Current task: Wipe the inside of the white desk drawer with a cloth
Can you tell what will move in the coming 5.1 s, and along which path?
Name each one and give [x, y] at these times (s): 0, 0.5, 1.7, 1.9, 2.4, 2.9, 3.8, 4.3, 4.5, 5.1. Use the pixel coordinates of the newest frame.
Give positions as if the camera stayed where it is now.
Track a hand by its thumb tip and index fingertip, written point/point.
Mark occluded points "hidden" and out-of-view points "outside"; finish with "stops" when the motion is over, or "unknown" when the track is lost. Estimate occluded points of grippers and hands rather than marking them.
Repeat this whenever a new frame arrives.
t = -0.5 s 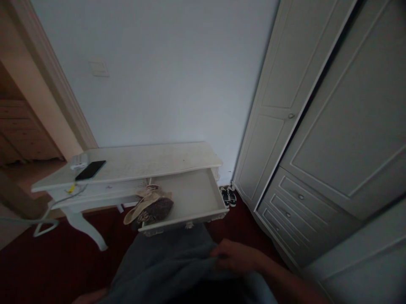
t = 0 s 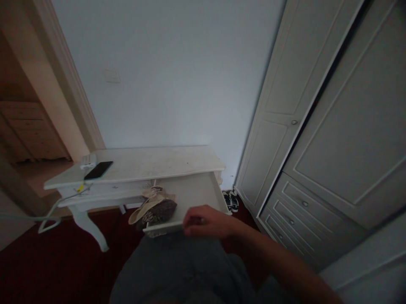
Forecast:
beige and gray cloth: [153, 209] [144, 211] [205, 209] [172, 218] [199, 214] [165, 220] [167, 218] [198, 214] [175, 218] [200, 213]
right hand: [185, 237]/[183, 231] [145, 216]/[148, 204] [206, 214]/[204, 203] [173, 232]/[173, 217] [203, 223]/[202, 212] [159, 241]/[160, 223] [164, 238]/[167, 222] [200, 223]/[201, 213] [172, 236]/[174, 220] [202, 221]/[203, 211]

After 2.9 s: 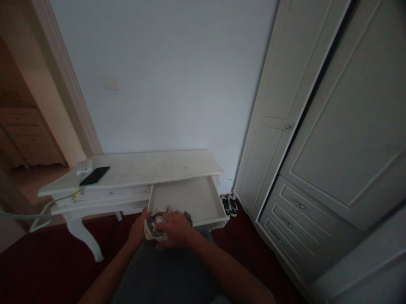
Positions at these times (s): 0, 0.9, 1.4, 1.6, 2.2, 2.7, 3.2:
beige and gray cloth: [161, 226] [164, 224] [195, 219] [171, 223] [197, 218] [165, 224] [190, 220]
right hand: [155, 248]/[156, 229] [160, 245]/[163, 228] [197, 229]/[198, 218] [168, 242]/[171, 226] [199, 226]/[200, 216] [164, 241]/[166, 226] [190, 231]/[192, 219]

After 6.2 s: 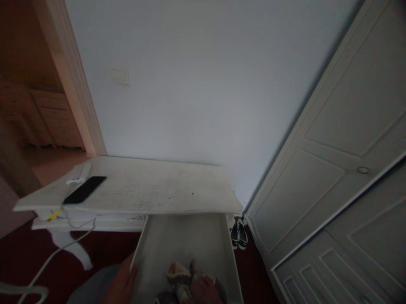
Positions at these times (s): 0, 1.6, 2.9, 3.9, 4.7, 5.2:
beige and gray cloth: [189, 283] [173, 288] [161, 285] [225, 221] [187, 284] [203, 281]
left hand: [136, 264]/[139, 254] [141, 257]/[147, 247] [140, 257]/[146, 247] [138, 253]/[144, 244] stops
right hand: [176, 297]/[181, 296] outside/[160, 295] outside/[151, 292] [227, 218]/[228, 214] [161, 303]/[165, 283] outside/[196, 281]

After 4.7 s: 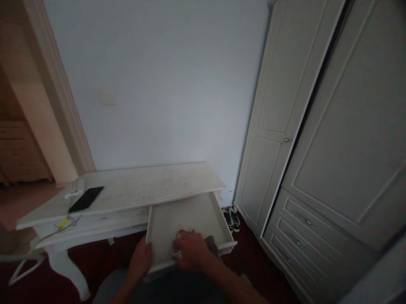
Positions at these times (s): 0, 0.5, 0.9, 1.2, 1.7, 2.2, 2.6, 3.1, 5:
beige and gray cloth: [193, 245] [205, 240] [184, 249] [168, 252] [206, 242] [169, 255] [207, 240] [167, 252] [170, 253]
right hand: [176, 263]/[176, 250] [202, 261]/[200, 242] [171, 277]/[174, 254] [161, 285]/[162, 260] [197, 263]/[197, 241] [164, 284]/[166, 261] [200, 255]/[202, 242] [156, 287]/[161, 262] [160, 278]/[165, 258]

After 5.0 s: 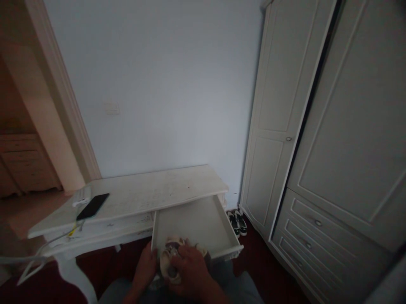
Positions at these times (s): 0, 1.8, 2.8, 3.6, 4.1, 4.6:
beige and gray cloth: [176, 258] [196, 263] [165, 237] [176, 222] [211, 213] [191, 262]
left hand: [157, 246]/[159, 242] [189, 275]/[191, 249] [156, 242]/[158, 230] [168, 224]/[170, 218] [213, 214]/[211, 207] [182, 269]/[190, 255]
right hand: [167, 285]/[171, 264] [204, 246]/[203, 236] [205, 246]/[208, 245] [208, 248]/[209, 250] [212, 255]/[214, 257] [215, 241]/[214, 246]

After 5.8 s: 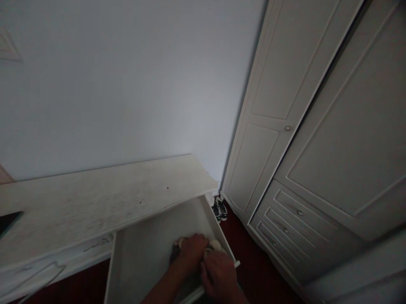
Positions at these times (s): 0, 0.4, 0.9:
beige and gray cloth: [197, 249] [163, 278] [176, 229]
left hand: [205, 250]/[207, 249] [155, 274]/[162, 259] [172, 220]/[177, 214]

